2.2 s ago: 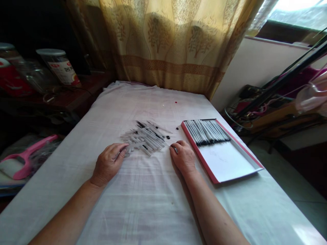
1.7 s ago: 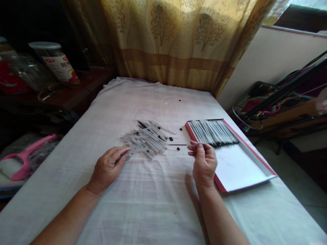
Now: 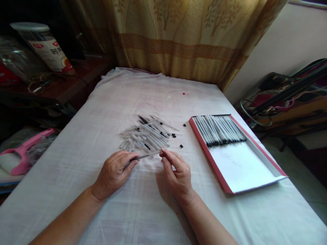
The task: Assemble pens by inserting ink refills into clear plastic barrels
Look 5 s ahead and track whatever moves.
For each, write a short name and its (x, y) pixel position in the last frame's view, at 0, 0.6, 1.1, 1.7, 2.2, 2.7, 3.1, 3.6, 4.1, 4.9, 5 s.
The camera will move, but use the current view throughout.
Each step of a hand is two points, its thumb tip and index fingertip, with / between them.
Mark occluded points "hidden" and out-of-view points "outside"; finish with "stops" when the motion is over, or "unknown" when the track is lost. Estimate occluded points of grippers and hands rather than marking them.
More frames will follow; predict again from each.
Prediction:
small black pen end plug: (181, 146) (182, 146) (166, 152) (162, 156) (163, 161) (162, 160) stops
left hand: (137, 162)/(140, 156) (135, 160)/(138, 155) (136, 161)/(139, 156) (137, 161)/(140, 157) (137, 162)/(141, 158) (137, 162)/(140, 158) (137, 162)/(140, 158) (137, 162)/(139, 153) (133, 158)/(132, 157) (131, 158)/(131, 158) (133, 157)/(131, 155)
right hand: (164, 159)/(158, 150) (182, 148)/(179, 146) (166, 154)/(165, 150) (165, 158)/(160, 154) (164, 157)/(163, 167) (164, 158)/(161, 160) (164, 159)/(162, 157) stops

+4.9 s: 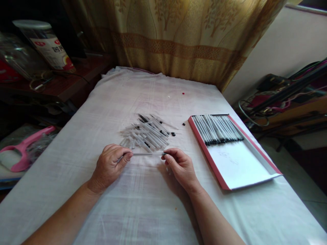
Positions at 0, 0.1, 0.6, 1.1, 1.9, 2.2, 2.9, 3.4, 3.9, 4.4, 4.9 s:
clear plastic pen barrel: (145, 154) (145, 154) (146, 155) (145, 154) (155, 146) (152, 149) (152, 159) (151, 160) (196, 127) (222, 127) (220, 126)
clear pen cap: hidden hidden hidden hidden (126, 148) (131, 148) (139, 158) (140, 159) (186, 121) hidden hidden
left hand: (132, 155)/(131, 155) (133, 154)/(132, 152) (135, 157)/(135, 156) (134, 155)/(132, 153) (132, 149)/(128, 146) (131, 149)/(131, 145) (140, 159)/(142, 156) (141, 160)/(144, 158) (134, 152)/(137, 142) stops
right hand: (165, 155)/(164, 154) (165, 155)/(164, 154) (166, 154)/(165, 153) (164, 153)/(164, 154) (167, 152)/(164, 149) (167, 153)/(164, 151) (163, 162)/(156, 160) (161, 161)/(155, 161) (206, 133)/(203, 131) (224, 130)/(223, 130) (224, 131)/(223, 130)

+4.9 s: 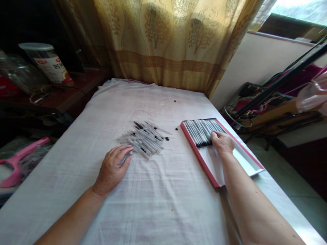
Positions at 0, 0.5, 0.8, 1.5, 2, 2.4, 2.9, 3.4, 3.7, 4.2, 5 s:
clear plastic pen barrel: hidden hidden hidden (131, 151) (111, 146) (116, 147) (123, 152) (129, 156) (133, 156) (135, 159) (134, 156)
black ink refill: hidden hidden hidden hidden hidden hidden hidden (162, 138) (166, 146) (158, 151) hidden
left hand: (130, 156)/(133, 149) (129, 156)/(132, 149) (129, 155)/(132, 150) (125, 155)/(128, 150) (111, 149)/(116, 148) (116, 149)/(119, 145) (126, 156)/(128, 148) (131, 161)/(132, 155) stops
right hand: (213, 133)/(212, 133) (178, 130)/(175, 129) (170, 134)/(169, 133) (145, 157)/(142, 156) (161, 138)/(159, 139) (152, 141)/(153, 140) (155, 139)/(156, 140) (169, 140)/(169, 139) (181, 141)/(180, 142) (173, 144)/(171, 145) (164, 140)/(159, 138)

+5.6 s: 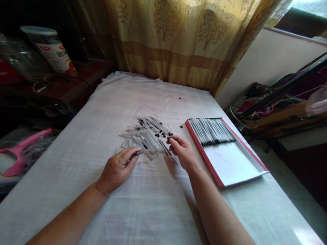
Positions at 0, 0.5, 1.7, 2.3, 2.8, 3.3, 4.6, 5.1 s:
clear plastic pen barrel: (141, 152) (146, 155) (148, 155) (150, 154) (150, 154) (150, 154) stops
small black pen end plug: (168, 141) (161, 151) (164, 153) (167, 153) (168, 153) (167, 153) (167, 154) (169, 152)
right hand: (168, 139)/(165, 139) (162, 153)/(160, 150) (165, 155)/(162, 153) (167, 154)/(166, 151) (169, 153)/(166, 155) (169, 154)/(166, 153) (167, 153)/(166, 157) (169, 148)/(168, 157)

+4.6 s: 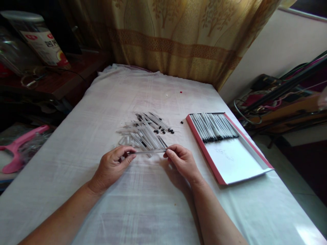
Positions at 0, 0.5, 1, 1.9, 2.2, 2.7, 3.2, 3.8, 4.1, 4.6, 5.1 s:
clear plastic pen barrel: (149, 152) (151, 151) (154, 151) (171, 145) (172, 144) (159, 149) (158, 150) (157, 152) (157, 153) (156, 151) (228, 124)
clear pen cap: hidden hidden hidden hidden (137, 141) (138, 142) (138, 143) (143, 150) (143, 151) (143, 148) (223, 118)
left hand: (135, 155)/(135, 152) (137, 157)/(140, 154) (139, 156)/(141, 152) (137, 144)/(137, 140) (140, 146)/(140, 142) (144, 144)/(140, 141) (142, 143)/(139, 142) (147, 148)/(144, 149) (147, 148)/(145, 150) (147, 145)/(144, 147) (146, 146)/(144, 144)
right hand: (166, 150)/(165, 154) (168, 145)/(168, 155) (170, 147)/(167, 149) (183, 151)/(180, 146) (185, 151)/(182, 147) (177, 154)/(171, 151) (175, 155)/(171, 152) (172, 155)/(169, 151) (170, 159)/(166, 155) (168, 156)/(163, 154) (234, 130)/(233, 129)

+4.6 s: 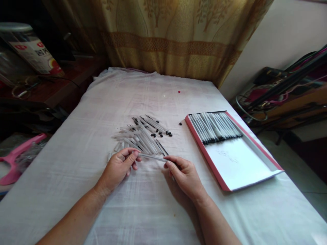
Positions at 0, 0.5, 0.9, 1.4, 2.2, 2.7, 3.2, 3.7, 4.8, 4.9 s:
clear plastic pen barrel: (152, 157) (231, 124) (223, 126) hidden hidden hidden hidden hidden hidden hidden
clear pen cap: (138, 154) (224, 117) hidden hidden hidden hidden hidden hidden hidden hidden
clear plastic pen barrel: hidden hidden hidden hidden (168, 124) (150, 156) (143, 147) (143, 148) (145, 154) (147, 156)
black ink refill: (164, 150) (164, 150) (164, 150) (164, 150) (164, 150) (164, 150) (168, 154) (174, 148) (174, 151) (165, 153)
left hand: (141, 152)/(140, 153) (141, 153)/(140, 150) (140, 154)/(140, 151) (140, 155)/(140, 152) (140, 156)/(142, 153) (137, 158)/(142, 151) (133, 155)/(137, 148) (134, 155)/(138, 149) (136, 158)/(141, 152) (139, 159)/(142, 155)
right hand: (165, 162)/(161, 160) (237, 130)/(236, 129) (225, 131)/(224, 130) (218, 124)/(214, 122) (174, 130)/(173, 130) (168, 158)/(165, 157) (179, 165)/(178, 165) (188, 155)/(185, 156) (195, 149)/(195, 145) (185, 151)/(185, 150)

